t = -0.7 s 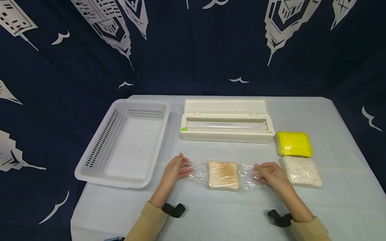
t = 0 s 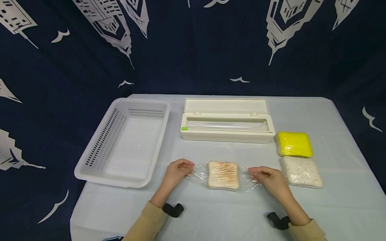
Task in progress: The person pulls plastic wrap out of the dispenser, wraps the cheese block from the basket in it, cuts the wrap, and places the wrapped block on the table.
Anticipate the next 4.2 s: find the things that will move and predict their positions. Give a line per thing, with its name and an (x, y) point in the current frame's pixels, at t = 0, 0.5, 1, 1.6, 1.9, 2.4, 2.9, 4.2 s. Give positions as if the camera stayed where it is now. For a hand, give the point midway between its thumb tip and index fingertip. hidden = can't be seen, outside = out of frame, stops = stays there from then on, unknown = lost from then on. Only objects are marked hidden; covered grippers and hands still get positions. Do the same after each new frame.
left hand: (197, 167) (199, 170) (202, 164) (209, 165) (209, 165) (208, 165) (209, 166) (227, 174)
right hand: (256, 172) (255, 175) (255, 169) (251, 168) (244, 167) (241, 171) (220, 180) (240, 170)

